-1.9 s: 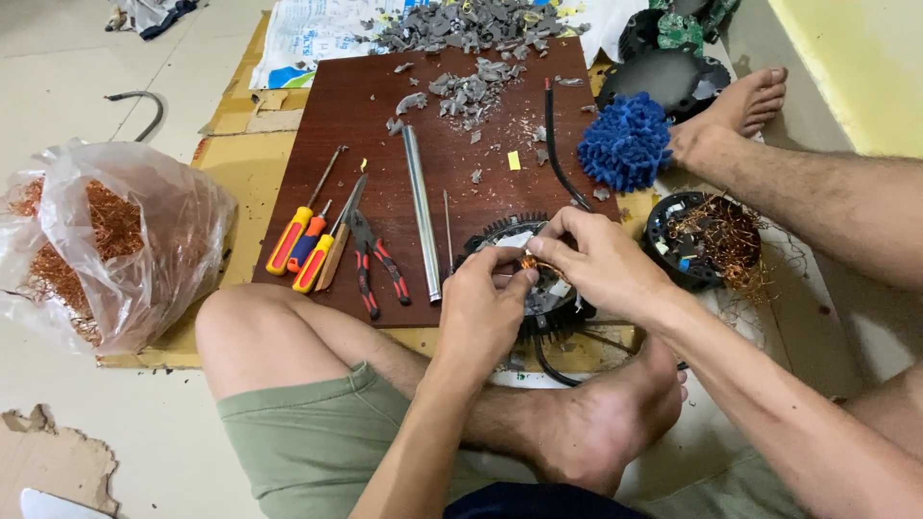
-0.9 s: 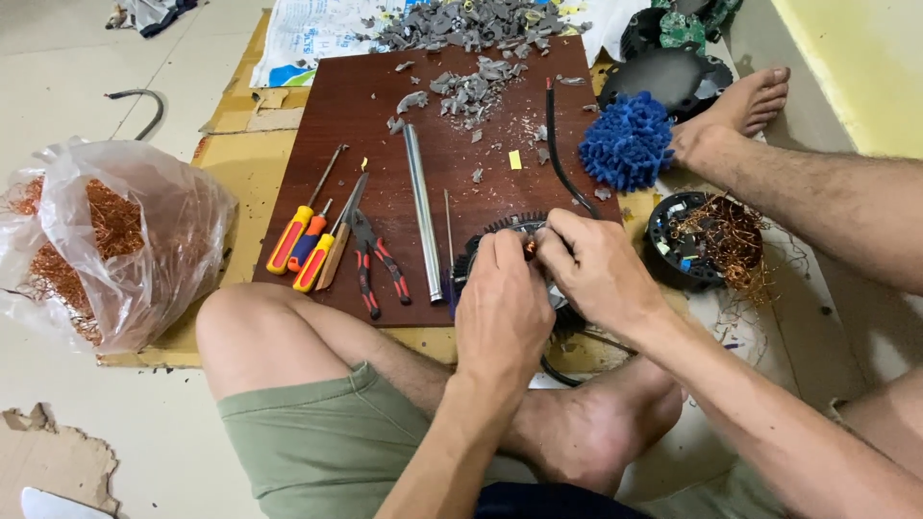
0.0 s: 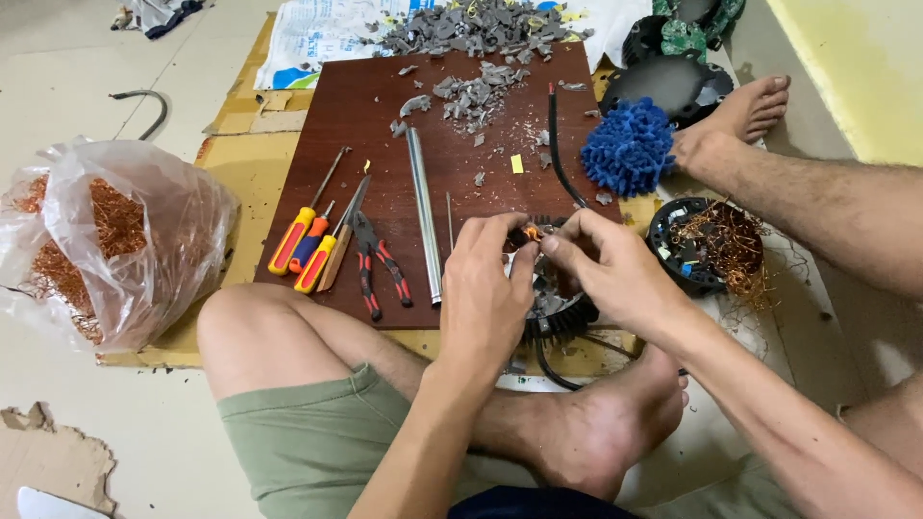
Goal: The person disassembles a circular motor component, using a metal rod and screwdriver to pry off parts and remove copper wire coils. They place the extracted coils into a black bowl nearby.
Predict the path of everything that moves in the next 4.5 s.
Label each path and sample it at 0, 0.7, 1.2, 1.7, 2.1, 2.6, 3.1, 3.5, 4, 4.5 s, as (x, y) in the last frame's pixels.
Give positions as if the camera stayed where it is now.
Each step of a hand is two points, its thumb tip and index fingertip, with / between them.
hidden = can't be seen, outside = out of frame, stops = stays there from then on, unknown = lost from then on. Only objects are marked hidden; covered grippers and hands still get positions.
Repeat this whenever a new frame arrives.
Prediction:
small copper wire coil: (531, 232) (528, 243) (521, 247) (517, 263) (533, 271) (505, 265) (513, 261) (508, 251) (518, 288) (507, 246)
left hand: (529, 244)/(520, 218) (519, 246)/(511, 243) (515, 236)/(524, 251) (519, 249)/(524, 268) (540, 288)/(536, 304) (528, 262)/(503, 260) (536, 281)/(494, 231) (532, 260)/(507, 242) (536, 310)/(524, 293) (533, 257)/(517, 238)
right hand: (547, 239)/(549, 260) (542, 255)/(532, 237) (533, 252)/(519, 239) (547, 246)/(531, 244) (547, 233)/(532, 233) (551, 261)/(534, 260) (572, 232)/(566, 233) (540, 254)/(529, 254) (540, 273)/(532, 275) (561, 232)/(549, 239)

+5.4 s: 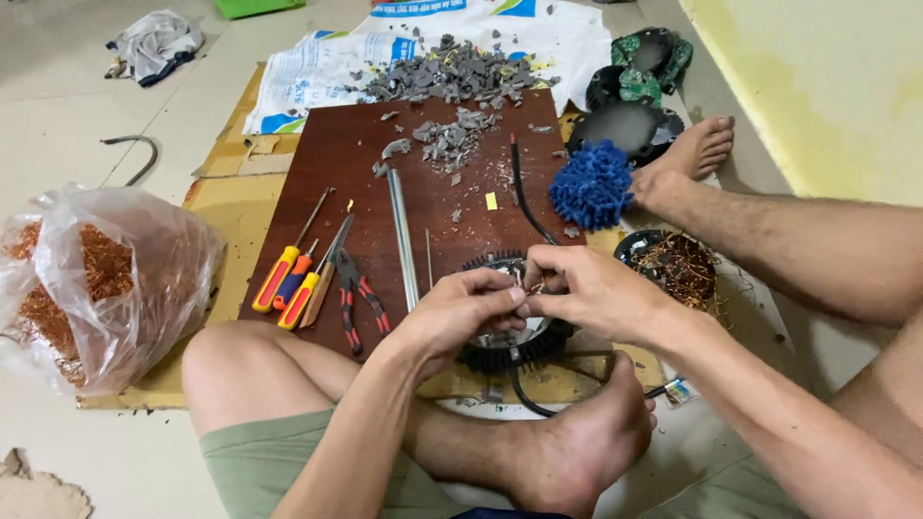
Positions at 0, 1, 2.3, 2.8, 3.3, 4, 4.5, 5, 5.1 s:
small copper wire coil: (528, 293) (525, 272) (459, 283) (445, 279) (438, 290) (449, 271) (471, 272) (494, 275) (498, 273)
left hand: (528, 294)/(527, 289) (525, 266)/(510, 262) (459, 290)/(456, 282) (456, 281)/(456, 279) (438, 291)/(440, 289) (464, 281)/(445, 258) (483, 276)/(466, 267) (501, 288)/(482, 262) (505, 293)/(491, 262)
right hand: (526, 304)/(525, 296) (535, 274)/(525, 298) (631, 189)/(628, 207) (560, 272)/(544, 244) (551, 259)/(551, 274) (486, 254)/(478, 210) (483, 261)/(496, 284) (505, 279)/(499, 277) (500, 275)/(491, 250)

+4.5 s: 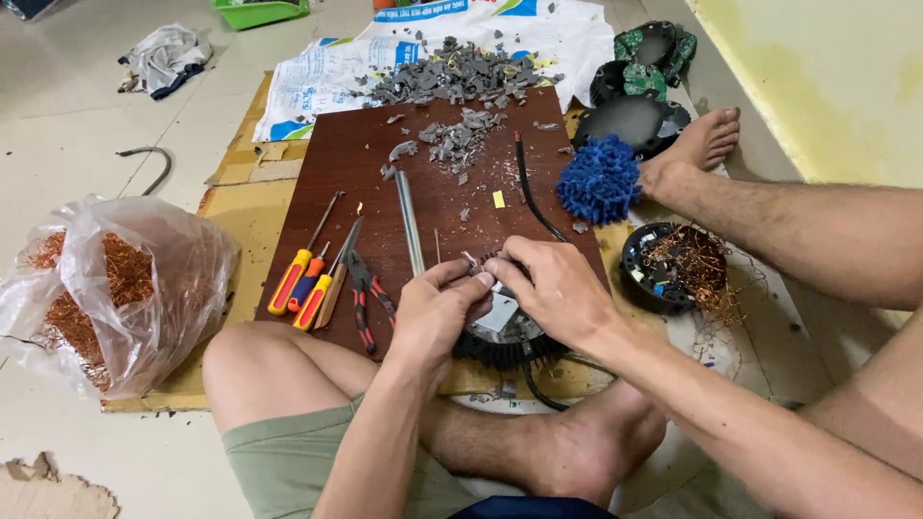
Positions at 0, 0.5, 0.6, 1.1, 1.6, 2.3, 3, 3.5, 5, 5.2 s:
small copper wire coil: (482, 268) (505, 271) (508, 268) (525, 274) (520, 268) (517, 278) (550, 272) (548, 273) (584, 251) (586, 256)
thin screwdriver with dark blue handle: (437, 248) (437, 248) (437, 248) (437, 248) (437, 248) (437, 248) (436, 279) (428, 301) (536, 307) (542, 311)
left hand: (494, 272)/(477, 264) (512, 283)/(492, 258) (516, 288)/(501, 259) (528, 282)/(514, 259) (534, 278)/(520, 266) (526, 287)/(512, 274) (441, 330)/(441, 315) (399, 309)/(388, 311) (561, 349)/(556, 318) (555, 334)/(560, 316)
right hand: (494, 257)/(507, 279) (516, 274)/(510, 273) (511, 270)/(501, 246) (534, 250)/(530, 256) (528, 246)/(529, 262) (527, 275)/(521, 269) (558, 276)/(551, 261) (560, 277)/(553, 260) (589, 253)/(590, 241) (592, 252)/(590, 245)

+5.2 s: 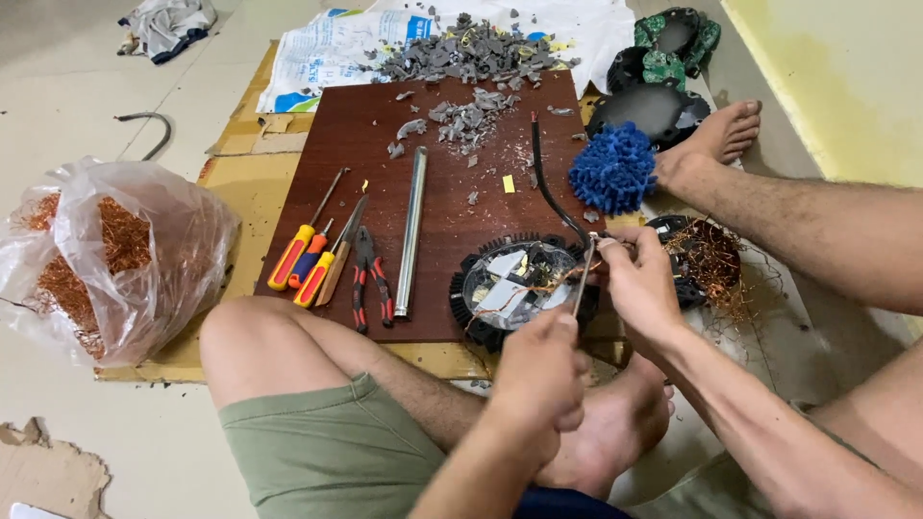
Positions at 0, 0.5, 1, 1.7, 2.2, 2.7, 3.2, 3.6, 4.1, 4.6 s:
small copper wire coil: (600, 245) (586, 258) (572, 263) (560, 254) (559, 253) (550, 260) (545, 257) (605, 227) (553, 266) (547, 280)
thin screwdriver with dark blue handle: (580, 294) (548, 293) (499, 274) (476, 267) (542, 257) (517, 263) (517, 259) (446, 260) (373, 282) (373, 282)
left hand: (567, 323)/(572, 305) (541, 298)/(547, 293) (476, 276)/(493, 271) (464, 265)/(478, 262) (547, 270)/(550, 257) (506, 260)/(513, 255) (508, 261)/(512, 272) (437, 272)/(444, 269) (469, 259)/(466, 240) (534, 274)/(536, 264)
right hand: (608, 241)/(605, 234) (576, 263)/(586, 257) (570, 262)/(566, 257) (560, 249)/(555, 242) (559, 255)/(558, 246) (549, 257)/(537, 248) (542, 258)/(534, 246) (602, 227)/(623, 216) (554, 262)/(540, 243) (554, 267)/(537, 275)

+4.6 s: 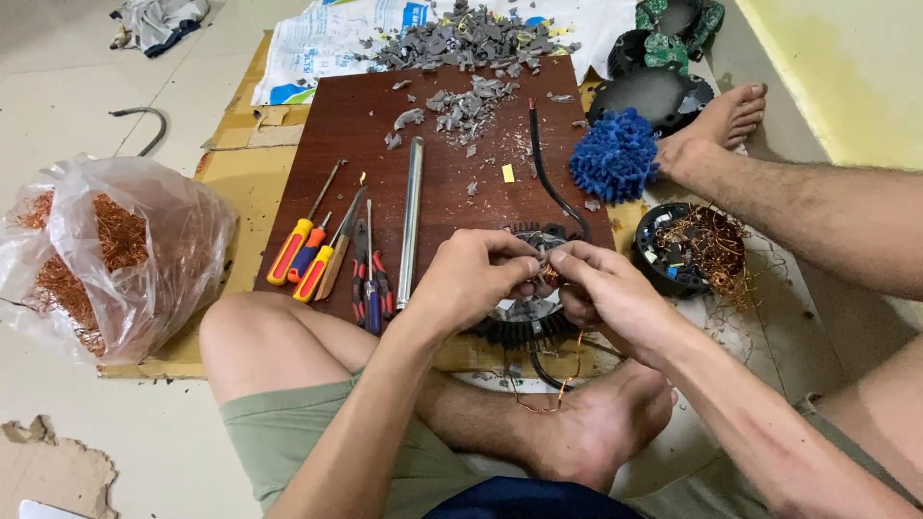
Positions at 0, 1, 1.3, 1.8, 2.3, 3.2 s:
small copper wire coil: (548, 270) (567, 249) (569, 247) (569, 253) (568, 251) (563, 246)
thin screwdriver with dark blue handle: (371, 274) (364, 253) (369, 259) (347, 239) (347, 248) (344, 271)
red and black pliers: (366, 270) (366, 270) (366, 270) (366, 270) (375, 252) (495, 275)
left hand: (534, 264)/(537, 254) (372, 292)/(354, 285) (379, 283)/(356, 284) (345, 263)/(320, 251) (388, 267)/(351, 271) (476, 315)/(481, 299)
right hand: (555, 256)/(538, 265) (564, 254)/(562, 241) (568, 251)/(567, 241) (566, 255)/(566, 246) (574, 248)/(565, 239) (567, 239)/(553, 231)

